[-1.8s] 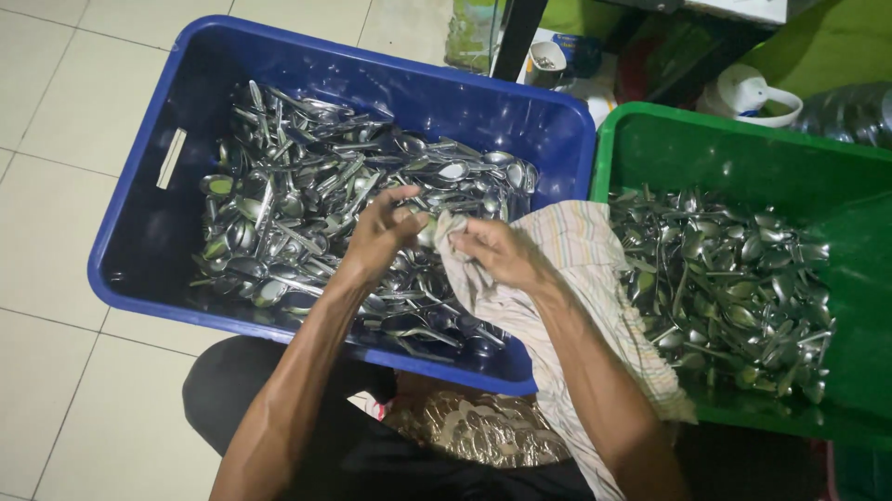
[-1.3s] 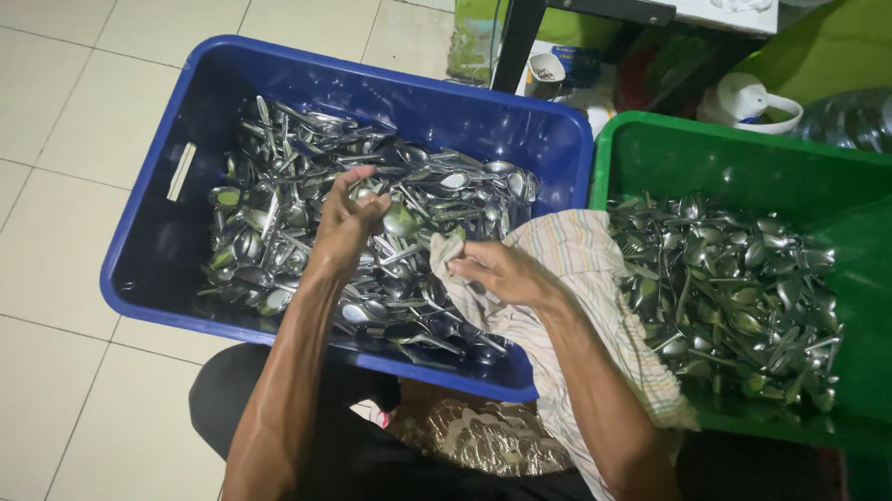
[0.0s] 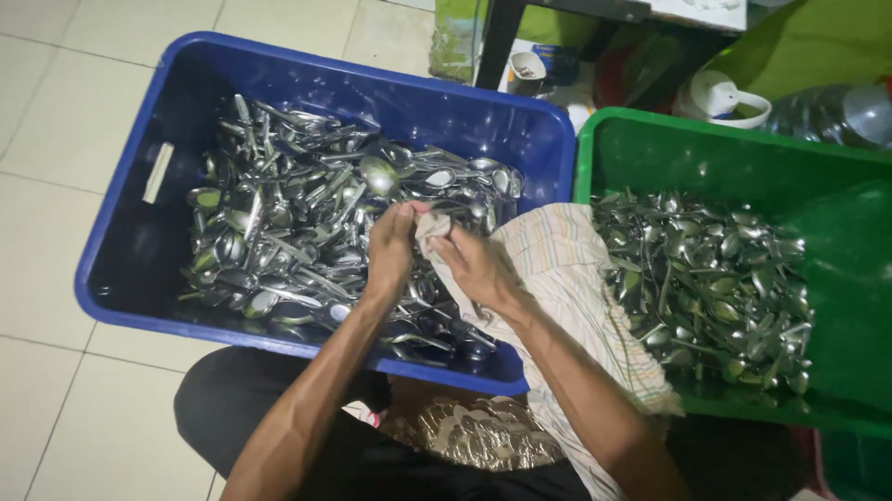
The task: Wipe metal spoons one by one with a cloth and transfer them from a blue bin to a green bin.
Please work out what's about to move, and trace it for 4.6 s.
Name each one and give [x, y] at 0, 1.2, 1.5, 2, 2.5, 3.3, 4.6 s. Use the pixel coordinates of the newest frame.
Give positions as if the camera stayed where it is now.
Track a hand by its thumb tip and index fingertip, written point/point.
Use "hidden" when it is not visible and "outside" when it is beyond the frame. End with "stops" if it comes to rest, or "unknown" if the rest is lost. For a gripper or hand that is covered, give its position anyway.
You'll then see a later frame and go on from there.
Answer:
metal spoon: [394, 192] [451, 221] [448, 234] [451, 235] [462, 225] [438, 212] [378, 226]
left hand: [409, 208]/[433, 209] [433, 237]/[440, 250] [443, 241]/[449, 249] [444, 243]/[455, 254] [451, 244]/[463, 256] [435, 216]/[455, 226] [320, 169]/[354, 178]
right hand: [440, 244]/[436, 244] [509, 189]/[509, 185] [465, 217]/[459, 212] [466, 210]/[472, 215] [507, 185]/[498, 175] [453, 227]/[452, 246] [431, 269]/[435, 264]

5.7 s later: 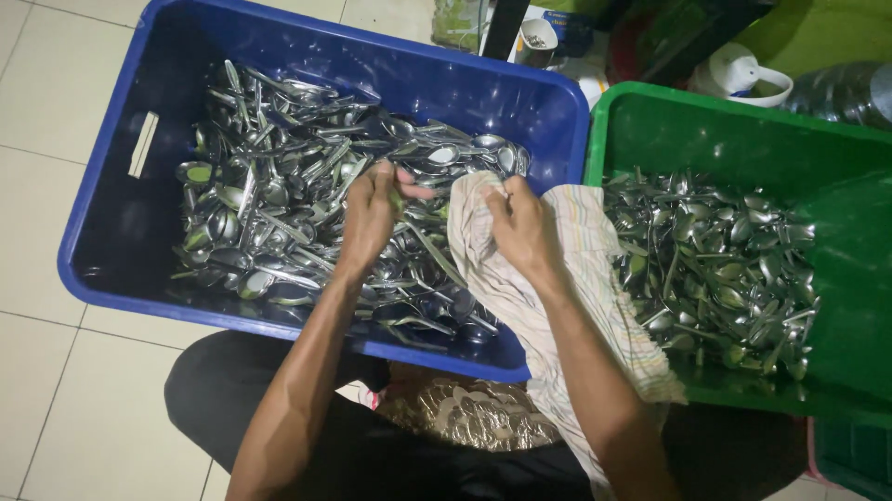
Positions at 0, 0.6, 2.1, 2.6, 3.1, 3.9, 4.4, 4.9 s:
striped white cloth: [564, 292] [566, 292] [561, 314] [562, 300] [559, 273] [543, 293] [547, 334] [543, 331]
metal spoon: [422, 237] [413, 219] [317, 145] [386, 146] [407, 161] [439, 185] [448, 219] [459, 220]
left hand: [385, 168]/[414, 186] [386, 160]/[416, 179] [336, 160]/[370, 163] [404, 171]/[429, 185] [482, 220]/[470, 217] [434, 212]/[456, 231] [437, 221]/[452, 240] [441, 226]/[457, 251]
right hand: [489, 197]/[498, 203] [438, 230]/[435, 255] [483, 260]/[488, 240] [533, 176]/[542, 183] [652, 83]/[650, 105] [561, 140]/[588, 124] [461, 204]/[462, 190] [480, 176]/[479, 168]

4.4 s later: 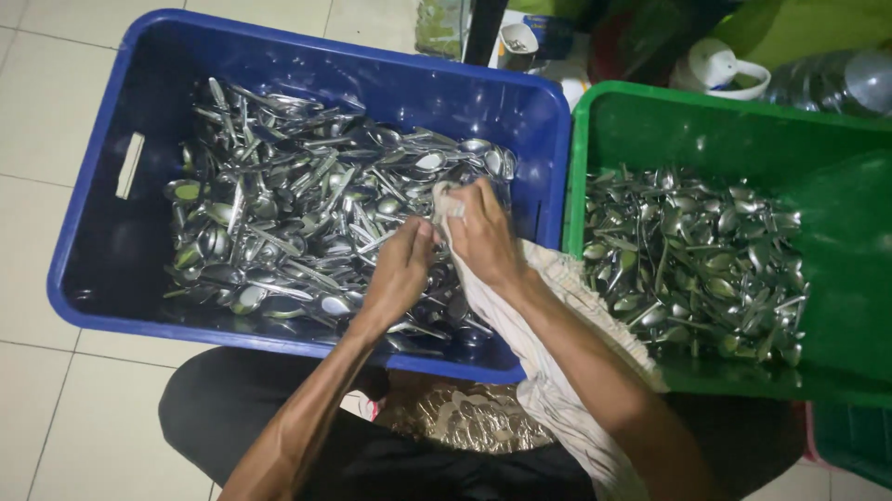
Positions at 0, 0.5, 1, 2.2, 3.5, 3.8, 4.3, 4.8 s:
striped white cloth: [541, 334] [537, 331] [536, 330] [532, 328] [519, 327] [516, 325] [534, 333] [520, 319]
metal spoon: [436, 225] [446, 225] [441, 228] [437, 200] [371, 223] [381, 192] [440, 225] [426, 218]
left hand: [425, 228]/[441, 246] [430, 232]/[447, 257] [433, 236]/[441, 245] [422, 230]/[432, 232] [344, 170]/[367, 175] [401, 204]/[409, 193] [433, 239]/[452, 251] [414, 239]/[423, 242]
right hand: [450, 209]/[449, 196] [467, 181]/[465, 173] [445, 194]/[447, 191] [441, 210]/[439, 204] [409, 254]/[403, 238] [415, 240]/[416, 223] [444, 197]/[444, 193] [478, 175]/[478, 178]

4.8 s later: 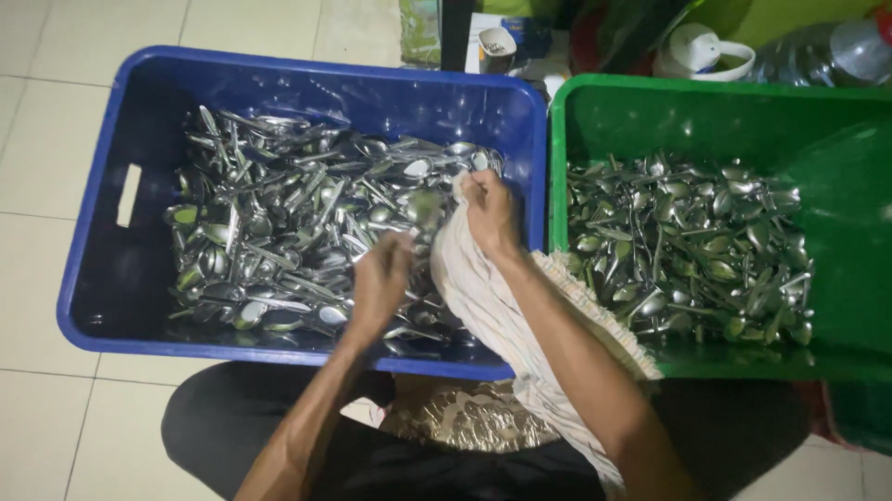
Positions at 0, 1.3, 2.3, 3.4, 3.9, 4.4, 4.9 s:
striped white cloth: [516, 320] [619, 477] [490, 302] [494, 308] [489, 316] [497, 322] [495, 325]
metal spoon: [417, 225] [459, 328] hidden hidden hidden hidden hidden
left hand: [405, 246]/[415, 249] outside [319, 190]/[313, 180] [369, 182]/[367, 188] [410, 219]/[414, 229] [403, 225]/[417, 228] [420, 231]/[428, 234]
right hand: [467, 180]/[467, 183] [623, 335]/[593, 286] [464, 175]/[476, 165] [426, 190]/[443, 168] [411, 191]/[420, 200] [427, 195]/[420, 182] [443, 180]/[447, 172]

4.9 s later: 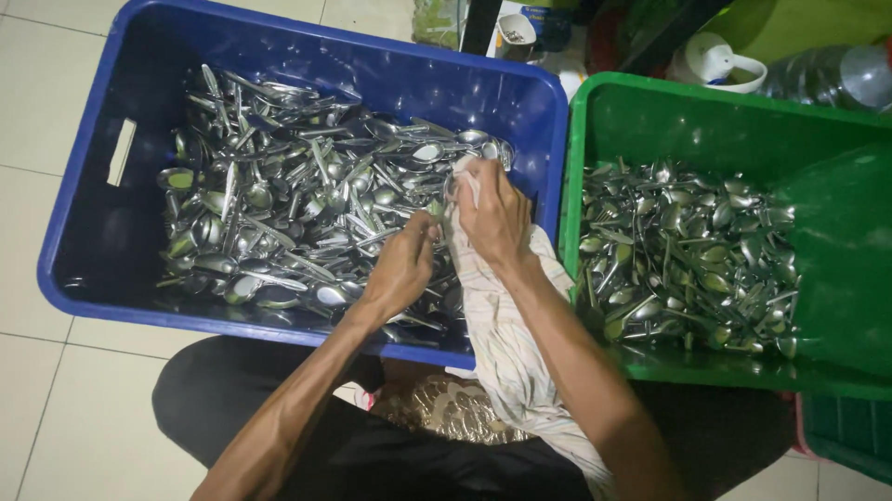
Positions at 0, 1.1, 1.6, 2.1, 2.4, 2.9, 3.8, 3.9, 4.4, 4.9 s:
striped white cloth: [505, 334] [501, 327] [503, 324] [509, 325] [508, 340] [505, 348] [494, 343] [496, 341] [488, 345] [512, 337]
metal spoon: [435, 213] [437, 213] [471, 202] [478, 192] [434, 242] [429, 239] [404, 217] [397, 210] [376, 163] [436, 210]
left hand: [438, 232]/[445, 235] [425, 237]/[426, 238] [422, 210]/[444, 202] [498, 231]/[500, 234] [403, 158]/[434, 143] [389, 169]/[434, 157] [382, 160]/[406, 170] [371, 153]/[394, 162] [396, 174]/[420, 196] [427, 215]/[448, 227]
right hand: [461, 178]/[467, 170] [475, 173]/[465, 163] [482, 168]/[480, 177] [509, 144]/[507, 169] [429, 188]/[438, 202] [422, 198]/[416, 182] [417, 229]/[416, 223] [412, 238]/[412, 233] [411, 232]/[402, 221] [441, 183]/[440, 174]

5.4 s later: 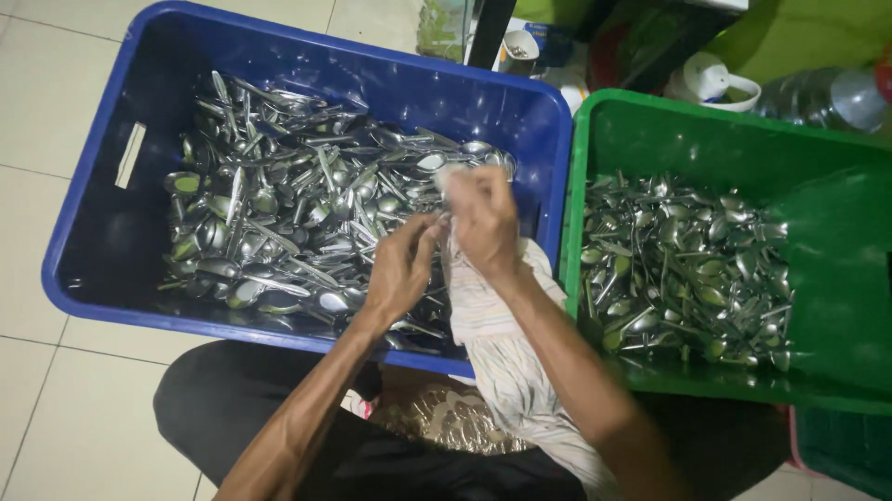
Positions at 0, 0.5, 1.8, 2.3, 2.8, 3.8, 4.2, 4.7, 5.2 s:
striped white cloth: [505, 345] [508, 354] [505, 358] [507, 369] [503, 360] [492, 366] [497, 356] [494, 350] [496, 365]
metal spoon: [440, 223] [442, 251] [367, 205] [358, 214] [405, 254] [352, 234] [433, 232] [410, 264] [396, 235]
left hand: [433, 228]/[448, 224] [446, 201]/[430, 173] [353, 170]/[375, 176] [355, 167]/[349, 166] [386, 171]/[423, 171] [317, 168]/[327, 166] [439, 199]/[456, 234] [394, 187]/[411, 181] [361, 170]/[390, 171]
right hand: [452, 184]/[445, 177] [438, 223]/[437, 225] [430, 235]/[422, 231] [408, 255]/[419, 256] [417, 222]/[415, 220] [391, 290]/[389, 297] [446, 198]/[437, 180] [445, 207]/[439, 195] [404, 255]/[405, 242]

